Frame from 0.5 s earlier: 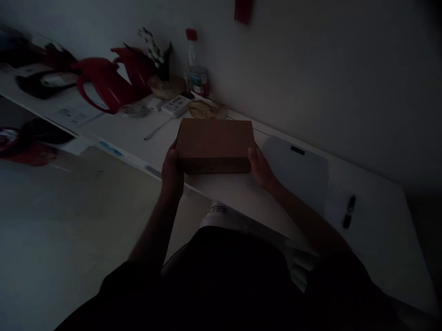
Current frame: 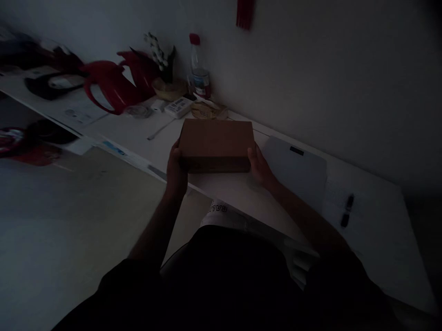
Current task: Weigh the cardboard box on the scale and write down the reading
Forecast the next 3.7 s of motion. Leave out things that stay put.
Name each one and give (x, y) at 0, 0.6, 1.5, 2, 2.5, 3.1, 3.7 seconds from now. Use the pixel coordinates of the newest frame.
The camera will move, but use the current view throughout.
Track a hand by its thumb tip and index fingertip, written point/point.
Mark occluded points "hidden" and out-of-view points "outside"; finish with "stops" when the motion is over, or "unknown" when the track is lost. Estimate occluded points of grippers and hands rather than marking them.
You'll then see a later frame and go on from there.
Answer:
brown cardboard box: (216, 145) (215, 145) (262, 142) (298, 154) (309, 168) stops
left hand: (179, 148)/(187, 140) (179, 148)/(185, 136) (223, 138)/(228, 124) (261, 145)/(266, 132) (278, 156)/(281, 145) stops
right hand: (248, 147)/(247, 137) (250, 145)/(246, 135) (306, 153)/(296, 137) (341, 174)/(331, 157) (351, 187)/(340, 173) stops

